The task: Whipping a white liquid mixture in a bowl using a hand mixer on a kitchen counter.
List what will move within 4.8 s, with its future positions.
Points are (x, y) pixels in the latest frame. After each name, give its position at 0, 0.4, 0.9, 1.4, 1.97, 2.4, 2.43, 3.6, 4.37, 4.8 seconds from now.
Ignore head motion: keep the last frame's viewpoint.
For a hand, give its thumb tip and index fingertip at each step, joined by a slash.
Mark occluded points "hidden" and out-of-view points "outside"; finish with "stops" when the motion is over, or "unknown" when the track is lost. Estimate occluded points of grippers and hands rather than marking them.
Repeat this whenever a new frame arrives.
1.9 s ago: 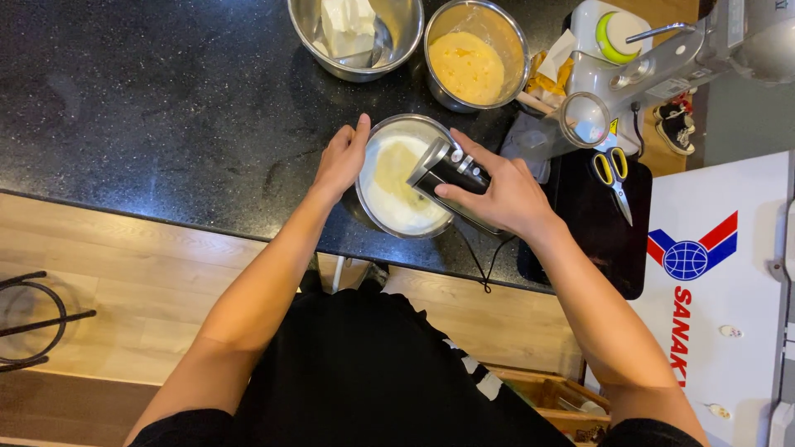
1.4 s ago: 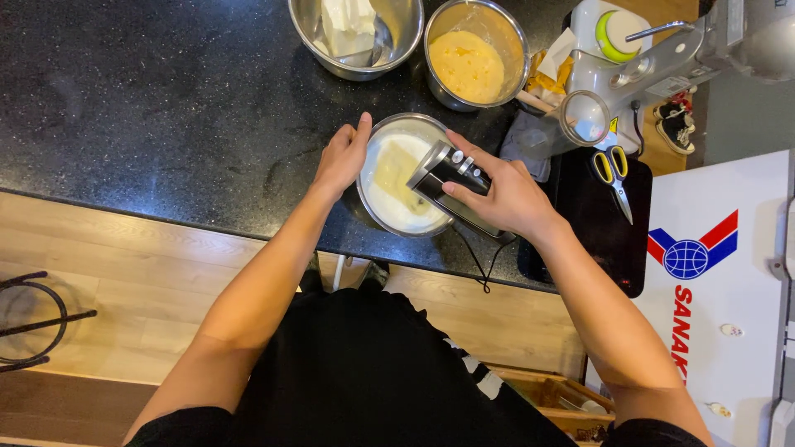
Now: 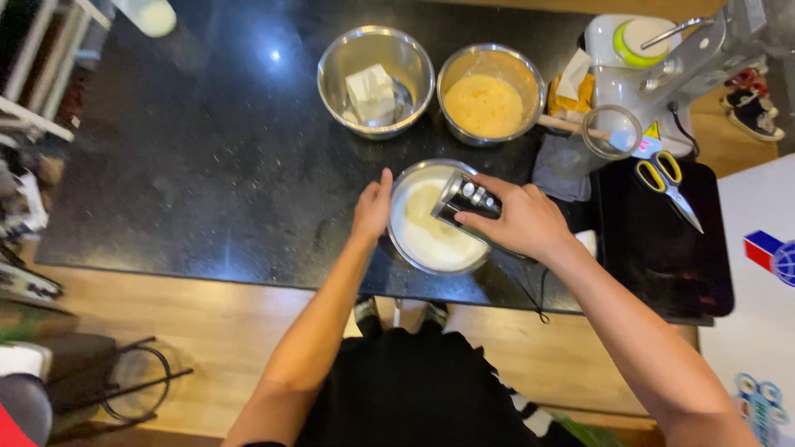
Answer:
black and silver hand mixer: (487, 216) (484, 209) (469, 214) (464, 215) (462, 218) (466, 219) (465, 218) (457, 218) (448, 215) (455, 219)
left hand: (386, 172)/(389, 202) (379, 169)/(385, 196) (401, 160)/(403, 161) (396, 165)/(410, 169) (437, 178)/(441, 177) (447, 192)/(444, 177) (445, 189)/(443, 176) (378, 209)/(366, 200) (365, 219)/(395, 235) (398, 214)/(383, 194)
right hand: (459, 222)/(474, 180) (455, 213)/(469, 173) (445, 215)/(458, 177) (440, 219)/(453, 181) (435, 222)/(445, 179) (437, 221)/(447, 179) (437, 220)/(447, 179) (429, 221)/(440, 182) stops

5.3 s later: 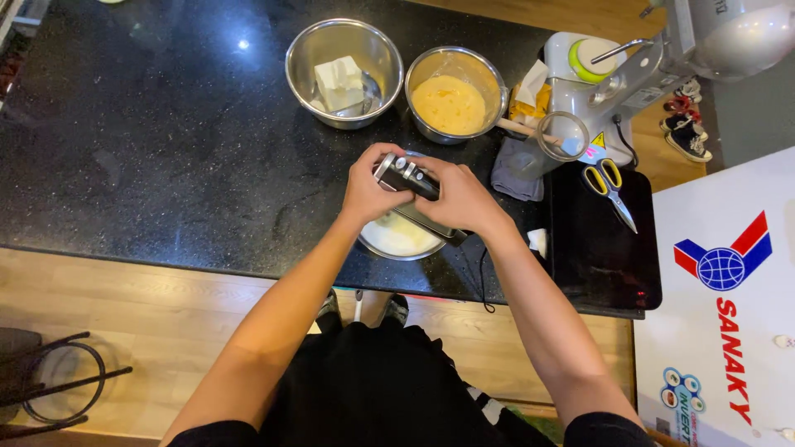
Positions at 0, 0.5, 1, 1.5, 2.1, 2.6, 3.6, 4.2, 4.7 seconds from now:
black and silver hand mixer: (420, 196) (434, 195) (434, 193) (441, 184) (436, 192) (428, 192) (443, 185) (423, 175) (424, 189)
left hand: (410, 193)/(400, 154) (420, 188)/(407, 152) (421, 190)/(395, 147) (410, 185)/(387, 133) (339, 175)/(351, 198) (342, 159)/(352, 191) (311, 167)/(345, 186) (315, 163)/(338, 195) (335, 216)/(370, 236)
right hand: (418, 201)/(411, 160) (507, 204)/(522, 197) (459, 208)/(478, 194) (461, 196)/(477, 183) (459, 200)/(469, 189) (455, 199)/(461, 191) (469, 191)/(478, 186) (449, 183)/(455, 180) (453, 194)/(460, 190)

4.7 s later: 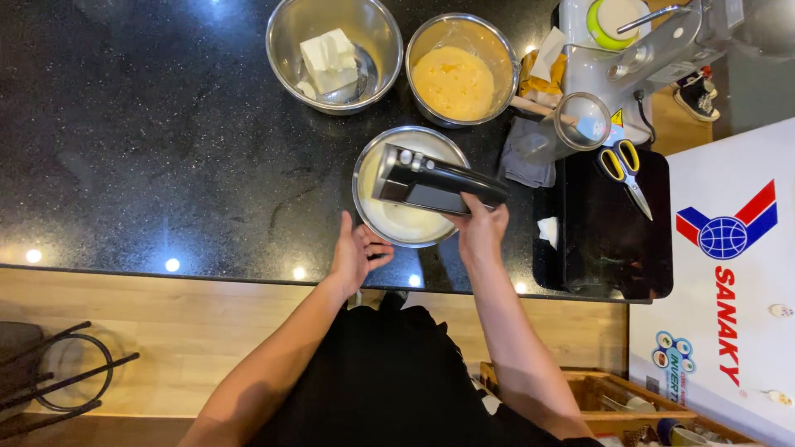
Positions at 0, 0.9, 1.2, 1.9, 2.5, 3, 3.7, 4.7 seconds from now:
black and silver hand mixer: (437, 184) (433, 173) (451, 175) (457, 178) (442, 177) (455, 186) (472, 184) (445, 187)
left hand: (342, 211)/(379, 231) (323, 159)/(350, 191) (318, 201)/(354, 221) (341, 155)/(358, 176) (345, 151)/(361, 184) (352, 205)/(383, 218) (345, 141)/(364, 164) (349, 208)/(384, 224)
right hand: (470, 192)/(477, 185) (461, 182)/(468, 175) (479, 184)/(487, 176) (484, 188)/(491, 180) (472, 186)/(477, 178) (484, 194)/(491, 185) (500, 193)/(507, 186) (475, 194)/(480, 185)

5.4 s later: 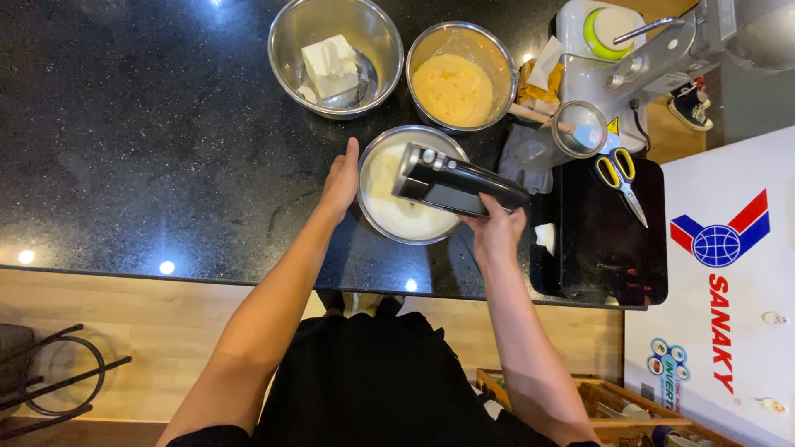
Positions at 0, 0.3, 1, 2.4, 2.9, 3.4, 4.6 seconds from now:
black and silver hand mixer: (458, 185) (442, 174) (434, 177) (425, 177) (453, 187) (449, 180) (461, 173)
steel bowl of white cream: (415, 185) (418, 187) (411, 188) (406, 188) (405, 189) (398, 187) (414, 195)
left hand: (348, 141)/(363, 166) (345, 143)/(365, 179) (338, 145)/(358, 183) (334, 148)/(355, 182) (333, 150)/(351, 183) (321, 167)/(348, 197) (345, 154)/(355, 172)
right hand: (486, 193)/(492, 186) (473, 184)/(478, 176) (464, 186)/(468, 179) (455, 185)/(463, 176) (480, 195)/(486, 187) (476, 189)/(484, 181) (486, 186)/(495, 181)

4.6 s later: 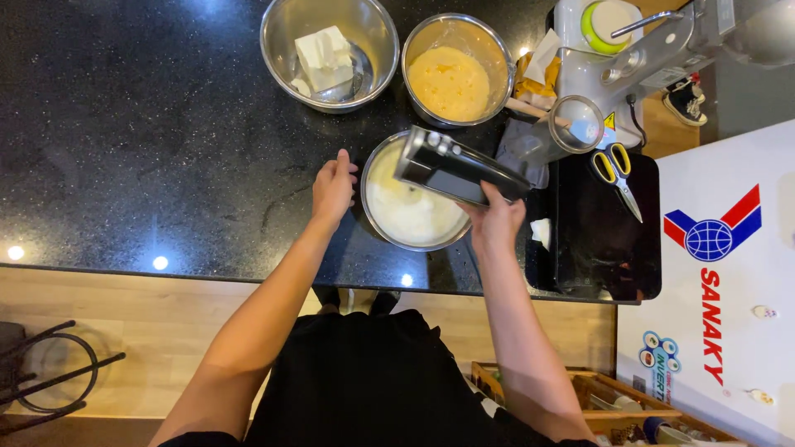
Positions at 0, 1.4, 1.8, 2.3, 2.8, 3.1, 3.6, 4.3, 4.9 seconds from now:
black and silver hand mixer: (461, 171) (448, 185) (457, 188) (467, 191) (440, 179) (467, 193) (433, 203) (439, 201) (431, 194)
left hand: (343, 152)/(354, 170) (405, 181)/(386, 137) (434, 201)/(410, 139) (447, 196)/(423, 146) (422, 182)/(395, 140) (448, 194)/(427, 150) (417, 199)/(405, 151) (355, 166)/(359, 180) (352, 163)/(357, 182)
right hand: (486, 184)/(494, 179) (475, 192)/(479, 186) (481, 195)/(486, 187) (491, 200)/(499, 191) (465, 190)/(470, 180) (491, 202)/(499, 193) (425, 208)/(456, 162) (417, 184)/(429, 147) (418, 183)/(429, 143)

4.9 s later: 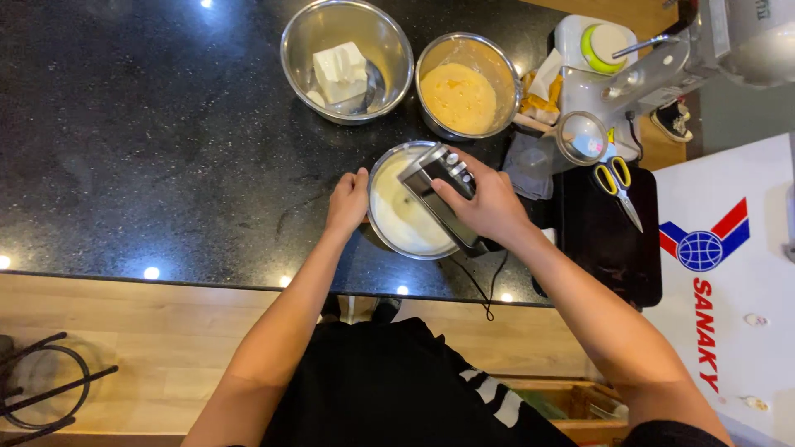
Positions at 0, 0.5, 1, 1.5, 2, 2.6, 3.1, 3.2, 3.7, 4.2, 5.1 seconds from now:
left hand: (362, 170)/(365, 190) (362, 168)/(364, 189) (361, 168)/(362, 189) (363, 169)/(363, 190) (363, 167)/(361, 187) (397, 155)/(397, 147) (424, 148)/(436, 147) (423, 144)/(436, 145) (422, 136)/(439, 144) (355, 146)/(366, 157) (359, 159)/(370, 178)

